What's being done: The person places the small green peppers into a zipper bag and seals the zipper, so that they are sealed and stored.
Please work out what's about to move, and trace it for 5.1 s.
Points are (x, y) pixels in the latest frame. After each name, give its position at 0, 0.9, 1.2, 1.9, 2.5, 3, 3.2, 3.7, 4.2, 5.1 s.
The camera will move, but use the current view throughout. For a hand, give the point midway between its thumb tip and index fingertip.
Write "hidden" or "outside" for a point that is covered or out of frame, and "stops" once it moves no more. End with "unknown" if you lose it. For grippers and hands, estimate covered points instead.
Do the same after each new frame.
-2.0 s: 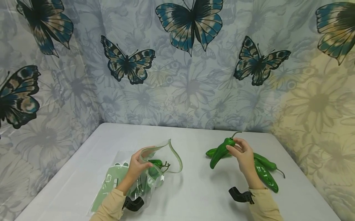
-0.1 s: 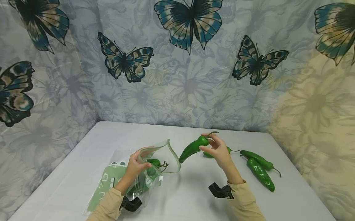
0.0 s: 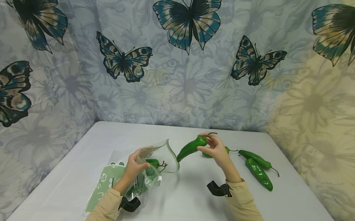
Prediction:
green pepper: (191, 147) (179, 150) (177, 151) (173, 153) (167, 157) (163, 159) (161, 163) (158, 169) (156, 171) (153, 173)
right hand: (203, 142) (190, 148) (189, 149) (187, 148) (180, 153) (176, 157) (174, 159) (169, 164) (169, 167) (167, 167)

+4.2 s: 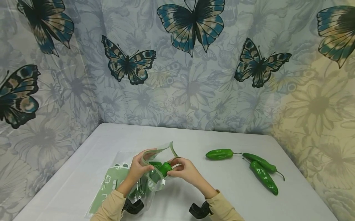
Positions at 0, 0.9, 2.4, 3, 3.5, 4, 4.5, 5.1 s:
green pepper: (160, 173) (157, 175) (154, 180) (152, 181) (152, 182) (148, 182) stops
right hand: (172, 169) (170, 169) (169, 172) (167, 172) (166, 171) (172, 167) (208, 156) (250, 149)

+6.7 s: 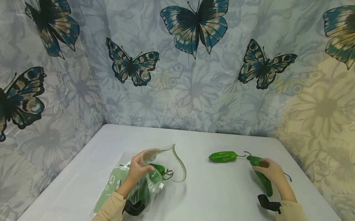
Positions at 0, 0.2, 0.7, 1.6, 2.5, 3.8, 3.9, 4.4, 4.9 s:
green pepper: (263, 177) (254, 171) (243, 169) (226, 163) (199, 164) (176, 159) (174, 160) (170, 164) (168, 164)
right hand: (262, 165) (258, 159) (250, 159) (240, 157) (215, 159) (188, 155) (187, 156) (182, 159) (182, 162)

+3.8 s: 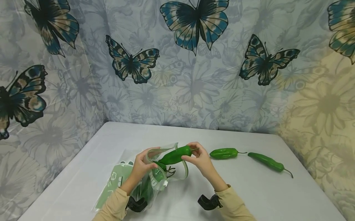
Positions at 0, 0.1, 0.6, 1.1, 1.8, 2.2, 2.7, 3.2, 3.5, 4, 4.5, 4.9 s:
green pepper: (175, 156) (174, 157) (170, 161) (167, 161) (162, 162) (160, 162) (158, 163) (158, 162) stops
right hand: (189, 152) (187, 153) (182, 157) (182, 159) (175, 161) (172, 161) (168, 159) (170, 157) (171, 159) (179, 161) (209, 151) (246, 143)

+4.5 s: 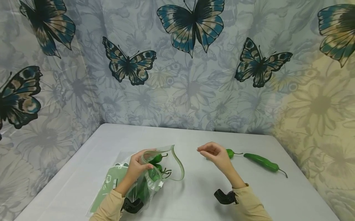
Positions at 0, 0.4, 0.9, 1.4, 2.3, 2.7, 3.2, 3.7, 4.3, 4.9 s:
long green pepper: (262, 161) (262, 161) (262, 161) (262, 161) (263, 161) (262, 162) (265, 161) (270, 160) (264, 151) (243, 146)
right hand: (206, 152) (241, 144) (271, 145) (278, 152) (275, 166) (279, 168) (284, 167) (287, 163) (280, 152) (262, 147)

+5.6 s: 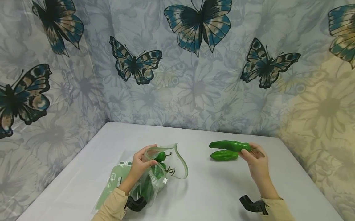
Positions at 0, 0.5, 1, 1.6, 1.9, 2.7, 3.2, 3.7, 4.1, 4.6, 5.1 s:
long green pepper: (230, 145) (220, 146) (204, 147) (187, 156) (181, 159) (175, 166) (169, 169) (164, 171) (163, 174) (162, 175) (159, 174)
right hand: (249, 149) (238, 149) (223, 147) (203, 155) (199, 158) (190, 164) (184, 167) (177, 168) (176, 171) (173, 173) (169, 173)

